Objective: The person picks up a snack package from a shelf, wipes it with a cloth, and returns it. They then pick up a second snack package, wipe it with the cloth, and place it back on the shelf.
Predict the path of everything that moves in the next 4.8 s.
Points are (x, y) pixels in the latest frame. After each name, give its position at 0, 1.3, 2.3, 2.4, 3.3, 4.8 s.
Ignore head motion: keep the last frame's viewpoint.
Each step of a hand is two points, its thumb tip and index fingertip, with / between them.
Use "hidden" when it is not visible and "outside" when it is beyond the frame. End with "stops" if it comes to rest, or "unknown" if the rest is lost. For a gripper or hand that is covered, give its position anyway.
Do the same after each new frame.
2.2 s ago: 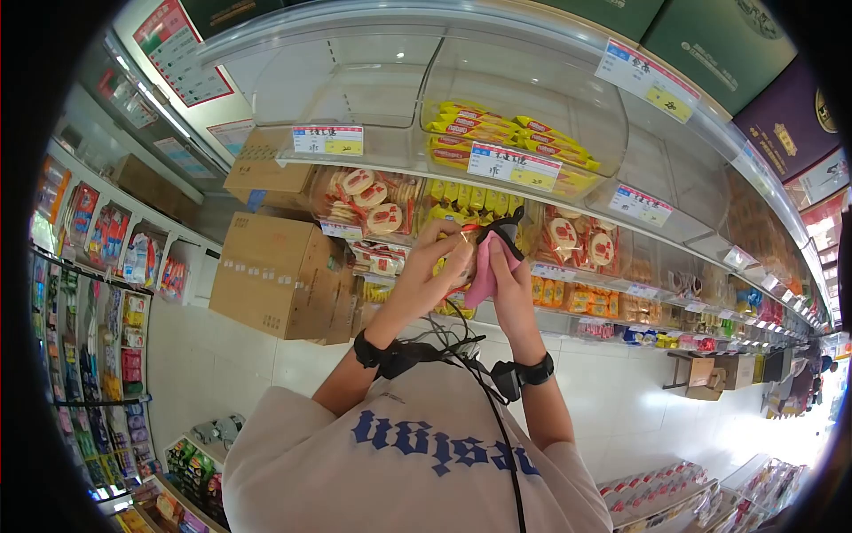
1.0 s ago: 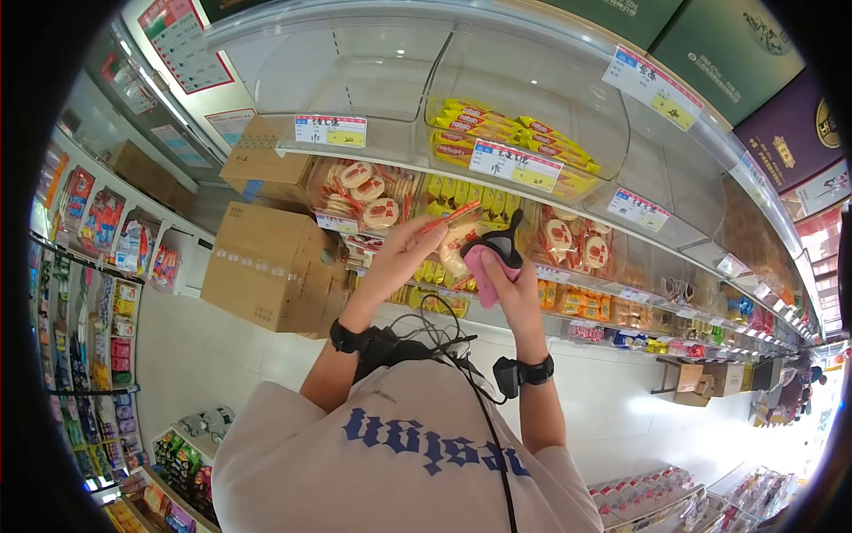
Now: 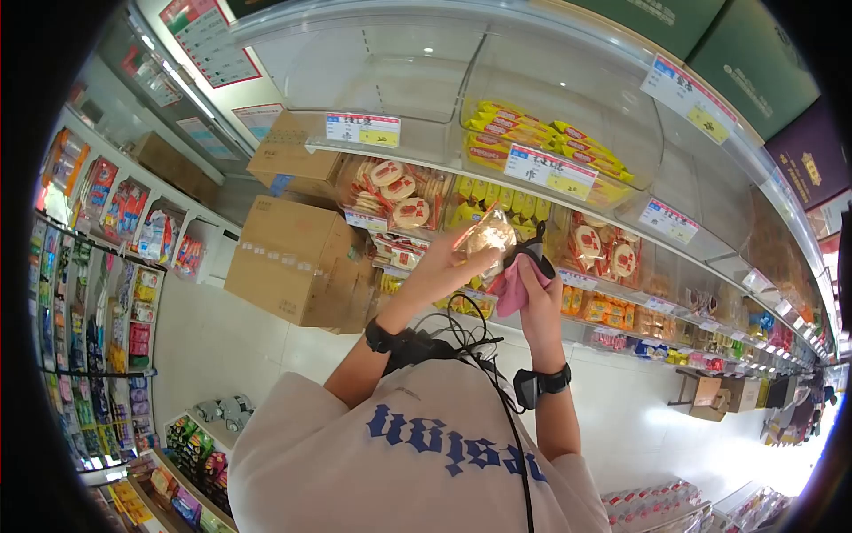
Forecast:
pink and black cloth: (520, 276) (606, 262) (530, 254) (518, 259) (510, 267) (495, 270)
red-trimmed rice cracker packet: (486, 243) (612, 244) stops
red-trimmed rice cracker packet: (411, 213) (412, 213) (475, 235) (482, 245) (486, 236) (480, 241)
left hand: (496, 252)/(496, 237) (416, 239)/(412, 213) (454, 238)/(456, 227) (470, 246)/(470, 234) (501, 269)/(491, 217) (486, 244)/(487, 234)
right hand: (524, 260)/(513, 261) (600, 269)/(614, 248) (549, 240)/(527, 245) (528, 239)/(510, 241) (520, 246)/(498, 253) (490, 270)/(501, 239)

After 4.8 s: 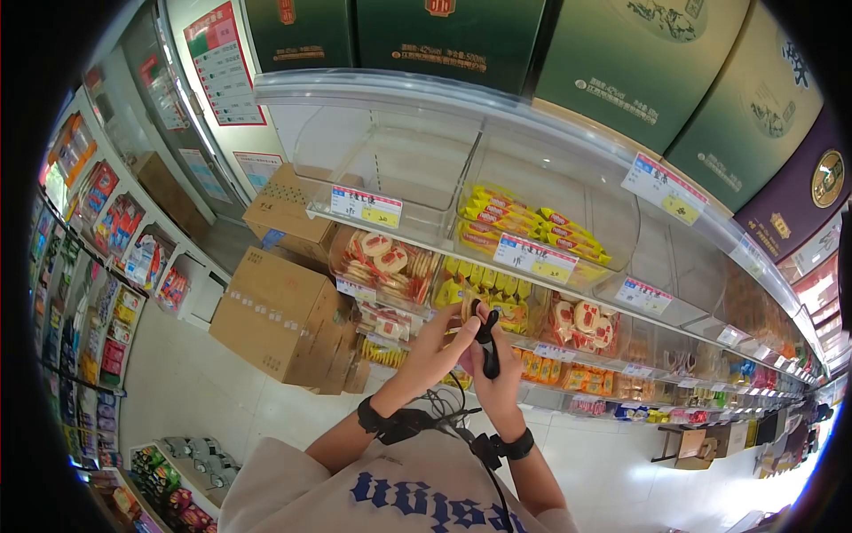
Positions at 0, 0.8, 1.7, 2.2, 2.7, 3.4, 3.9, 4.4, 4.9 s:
pink and black cloth: (481, 346) (492, 343) (493, 347) (525, 360) (589, 338) (574, 363) (535, 359) (511, 350) (502, 348)
red-trimmed rice cracker packet: (469, 320) (468, 318) (467, 311) (489, 350) (582, 316) (575, 315) (575, 315) hidden hidden
red-trimmed rice cracker packet: (391, 261) (391, 261) (391, 261) (391, 261) (391, 261) (391, 260) (390, 254) (483, 332) (487, 326)
left hand: (474, 323)/(474, 312) (453, 320)/(452, 306) (462, 314)/(461, 299) (485, 346)/(485, 330) (475, 322)/(479, 316) (393, 278)/(386, 250) (384, 270)/(385, 258) (462, 337)/(467, 327) (495, 346)/(487, 314)
right hand: (476, 346)/(487, 318) (489, 333)/(498, 324) (495, 331)/(492, 338) (515, 349)/(511, 352) (594, 323)/(587, 325) (593, 354)/(585, 342) (548, 350)/(543, 340) (522, 332)/(513, 327) (492, 354)/(508, 327)

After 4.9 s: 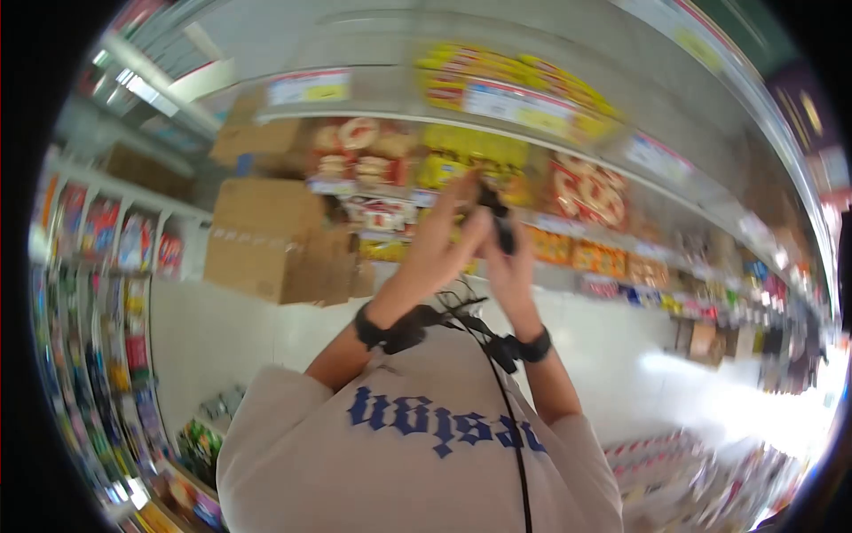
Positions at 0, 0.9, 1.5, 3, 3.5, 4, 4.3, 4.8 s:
pink and black cloth: (495, 221) (531, 243) (499, 225) (519, 236) (527, 234) (519, 245) (586, 216) (592, 220)
red-trimmed rice cracker packet: (475, 197) (490, 197) (470, 196) (475, 213) (489, 238) (484, 217) (572, 181) (575, 179)
left hand: (484, 218)/(472, 182) (481, 209)/(481, 185) (482, 212)/(480, 186) (480, 211)/(479, 194) (501, 246)/(498, 219) (485, 214)/(477, 201) (428, 176)/(435, 170) (356, 145)/(344, 125)
right hand: (485, 230)/(500, 196) (537, 230)/(526, 220) (495, 222)/(507, 191) (515, 224)/(511, 224) (524, 219)/(521, 216) (515, 232)/(512, 225) (590, 195)/(593, 190) (613, 207)/(607, 197)

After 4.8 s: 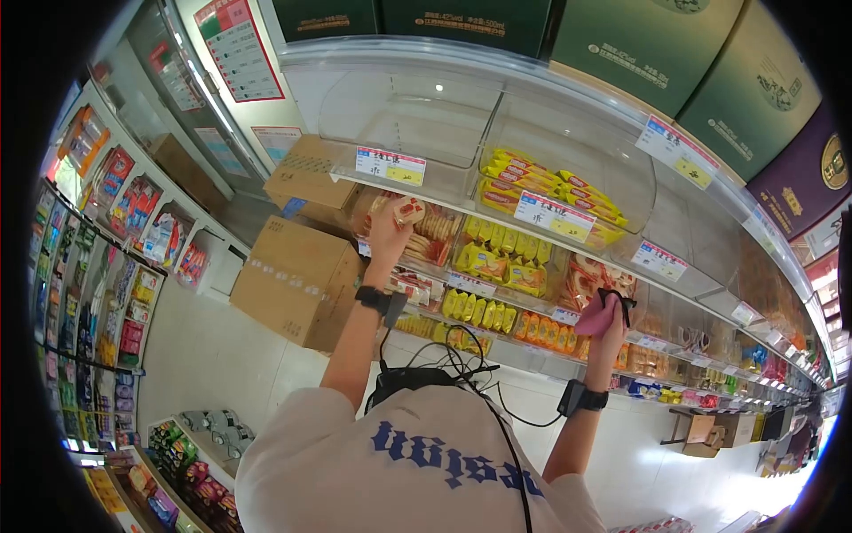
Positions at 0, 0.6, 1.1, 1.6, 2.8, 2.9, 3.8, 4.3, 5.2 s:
pink and black cloth: (600, 313) (559, 310) (525, 296) (544, 302) (523, 310) (516, 309) (513, 315) (494, 313) (530, 330)
red-trimmed rice cracker packet: (405, 212) (439, 251) (494, 282) (518, 289) (491, 283) (495, 279) (495, 287) (477, 276) (504, 290)
left hand: (409, 221)/(403, 201) (439, 262)/(431, 254) (493, 296)/(490, 276) (497, 289)/(506, 279) (485, 272)/(485, 270) (490, 274)/(489, 268) (494, 288)/(496, 281) (491, 278)/(494, 282) (508, 289)/(501, 293)
right hand: (619, 302)/(616, 294) (573, 309)/(570, 299) (530, 282)/(517, 281) (556, 284)/(550, 279) (527, 291)/(519, 291) (520, 294)/(512, 292) (518, 300)/(512, 295) (498, 312)/(510, 283) (528, 316)/(523, 312)

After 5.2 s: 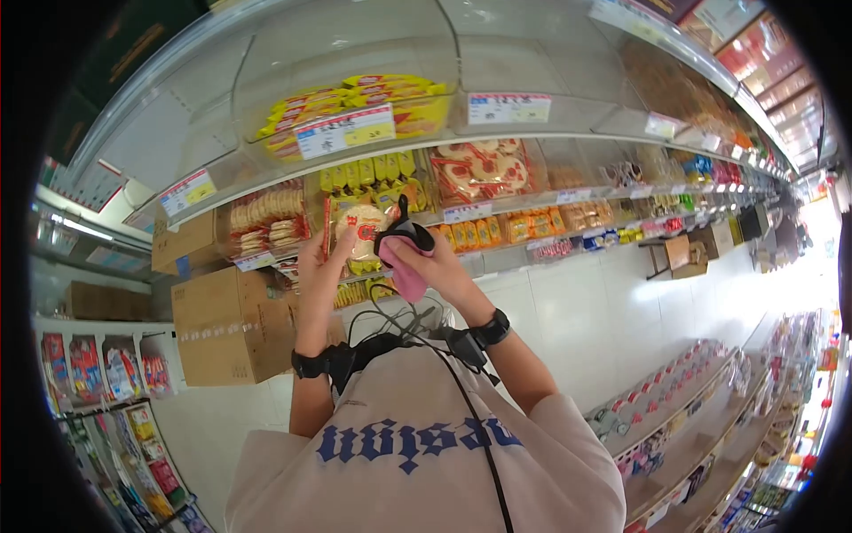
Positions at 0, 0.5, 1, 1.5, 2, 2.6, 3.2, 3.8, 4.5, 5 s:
pink and black cloth: (405, 256) (469, 217) (493, 210) (503, 239) (501, 266) (483, 248) (457, 245) (403, 217) (393, 218) (408, 228)
red-trimmed rice cracker packet: (359, 231) (429, 182) (468, 174) hidden hidden hidden hidden hidden hidden hidden
red-trimmed rice cracker packet: hidden hidden hidden hidden hidden (273, 209) (266, 220) (359, 230) (368, 220) (370, 230)
left hand: (351, 230)/(353, 237) (348, 224)/(367, 229) (276, 204)/(284, 197) (262, 172)/(252, 165) (253, 177)/(239, 167) (281, 217)/(265, 191) (274, 230)/(263, 212) (364, 238)/(345, 204) (376, 236)/(372, 209) (348, 220)/(350, 217)
right hand: (392, 245)/(389, 241) (465, 204)/(462, 197) (501, 198)/(493, 189) (511, 227)/(504, 213) (510, 252)/(503, 240) (491, 234)/(483, 223) (466, 231)/(459, 221) (387, 210)/(381, 207) (387, 212)/(375, 218) (395, 215)/(390, 206)

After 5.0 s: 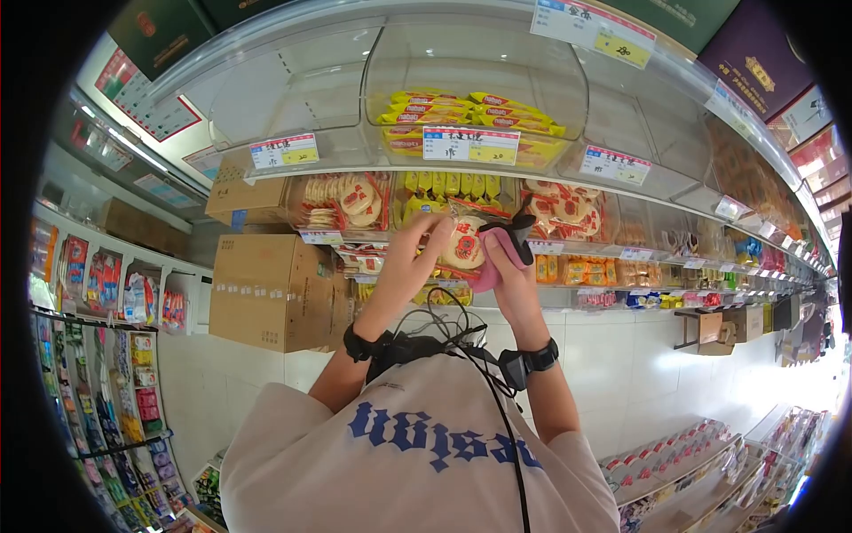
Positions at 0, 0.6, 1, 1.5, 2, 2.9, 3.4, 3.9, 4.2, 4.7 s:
pink and black cloth: (501, 251) (483, 240) (486, 249) (462, 252) (493, 258) (496, 273) (510, 263) (561, 208) (556, 249) (547, 261)
red-trimmed rice cracker packet: (465, 243) (461, 227) (455, 236) (450, 214) (459, 234) (457, 231) (465, 231) (573, 198) (548, 202) (548, 202)
left hand: (449, 228)/(447, 225) (476, 249)/(466, 216) (466, 253)/(457, 217) (453, 218)/(461, 211) (441, 224)/(444, 229) (479, 253)/(466, 212) (456, 220)/(458, 226) (417, 215)/(421, 217) (356, 196)/(353, 192) (367, 204)/(354, 179)
right hand: (493, 235)/(488, 225) (464, 256)/(459, 249) (470, 248)/(468, 239) (459, 272)/(460, 229) (478, 252)/(478, 247) (492, 267)/(479, 262) (499, 266)/(499, 255) (568, 192)/(562, 190) (568, 240)/(559, 227) (557, 254)/(551, 239)

